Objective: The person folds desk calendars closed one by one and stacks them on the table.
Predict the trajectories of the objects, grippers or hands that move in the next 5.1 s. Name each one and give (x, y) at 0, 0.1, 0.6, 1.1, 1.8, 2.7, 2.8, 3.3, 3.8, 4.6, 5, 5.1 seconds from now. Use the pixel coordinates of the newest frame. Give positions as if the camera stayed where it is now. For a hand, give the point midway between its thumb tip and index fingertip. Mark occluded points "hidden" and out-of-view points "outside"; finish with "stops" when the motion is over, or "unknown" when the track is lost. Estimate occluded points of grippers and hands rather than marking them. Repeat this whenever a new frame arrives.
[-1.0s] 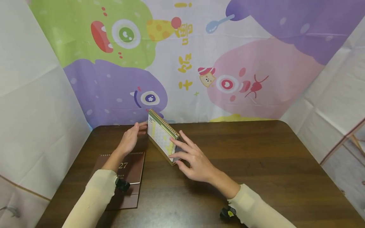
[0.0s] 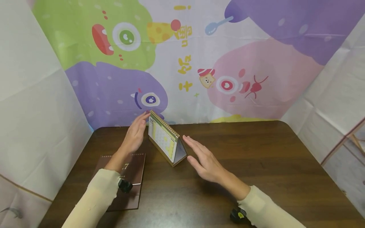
white 2027 desk calendar: (165, 139) (165, 139) (166, 139) (166, 139) (166, 139) (167, 138) (167, 138) (168, 138) (168, 136) (167, 131) stops
left hand: (147, 117) (149, 117) (153, 118) (156, 119) (157, 120) (158, 120) (158, 120) (158, 121) (157, 121) (154, 111) (149, 104) (148, 103)
right hand: (184, 146) (185, 146) (187, 145) (185, 147) (186, 145) (189, 138) (189, 138) (189, 133) (188, 131) (183, 132) (179, 134) (178, 134)

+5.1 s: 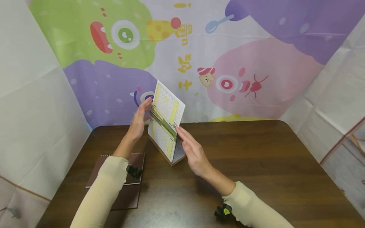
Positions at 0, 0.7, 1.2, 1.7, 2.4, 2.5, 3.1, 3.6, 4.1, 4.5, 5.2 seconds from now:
white 2027 desk calendar: (165, 130) (165, 130) (163, 132) (162, 133) (157, 134) (157, 135) (157, 137) (161, 137) stops
left hand: (148, 102) (145, 102) (140, 102) (131, 103) (122, 111) (122, 113) (132, 121) (145, 126) (147, 126) (143, 122) (142, 120)
right hand: (178, 134) (177, 138) (176, 140) (175, 142) (173, 147) (173, 148) (174, 154) (174, 156) (174, 156) (175, 154) (179, 146)

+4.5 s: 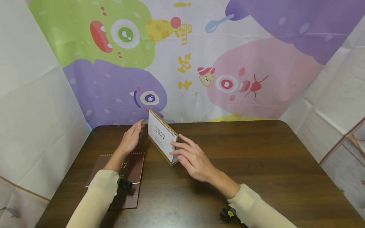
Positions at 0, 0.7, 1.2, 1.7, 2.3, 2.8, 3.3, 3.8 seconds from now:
right hand: (174, 154) (178, 146) (178, 138) (176, 137) (176, 138) (176, 138) (180, 138) (185, 137)

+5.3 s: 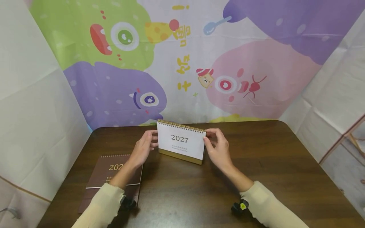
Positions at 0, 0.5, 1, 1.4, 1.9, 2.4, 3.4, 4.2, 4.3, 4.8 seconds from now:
white 2027 desk calendar: (181, 142) (186, 143) (190, 143) (193, 144) stops
left hand: (155, 131) (159, 134) (162, 137) (162, 140) (161, 140) (161, 137) (167, 136) stops
right hand: (202, 133) (207, 132) (212, 130) (213, 128) (213, 128) (214, 128) (214, 131) stops

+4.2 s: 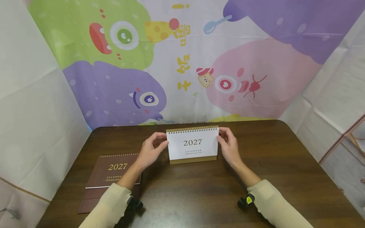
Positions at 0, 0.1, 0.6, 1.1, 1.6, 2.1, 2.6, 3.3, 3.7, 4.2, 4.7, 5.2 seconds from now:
white 2027 desk calendar: (193, 145) (193, 145) (193, 146) (193, 146) (194, 147) (193, 148) (194, 155) (196, 162) stops
left hand: (167, 138) (167, 138) (167, 137) (167, 136) (167, 136) (168, 137) (169, 144) (171, 150) (171, 151) (170, 147) (180, 150) (184, 155)
right hand: (214, 132) (214, 132) (214, 131) (214, 131) (213, 131) (212, 132) (209, 139) (207, 145) (207, 145) (204, 141) (196, 146) (190, 155)

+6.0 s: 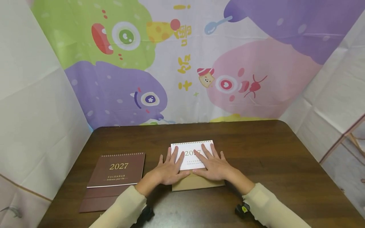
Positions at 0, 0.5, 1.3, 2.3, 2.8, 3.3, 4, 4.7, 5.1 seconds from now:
white 2027 desk calendar: (196, 165) (196, 165) (196, 165) (196, 165) (196, 165) (196, 164) (194, 161) (191, 160) (184, 162)
left hand: (185, 158) (185, 160) (185, 160) (175, 151) (173, 154) (174, 154) (170, 151) (172, 152) (169, 153)

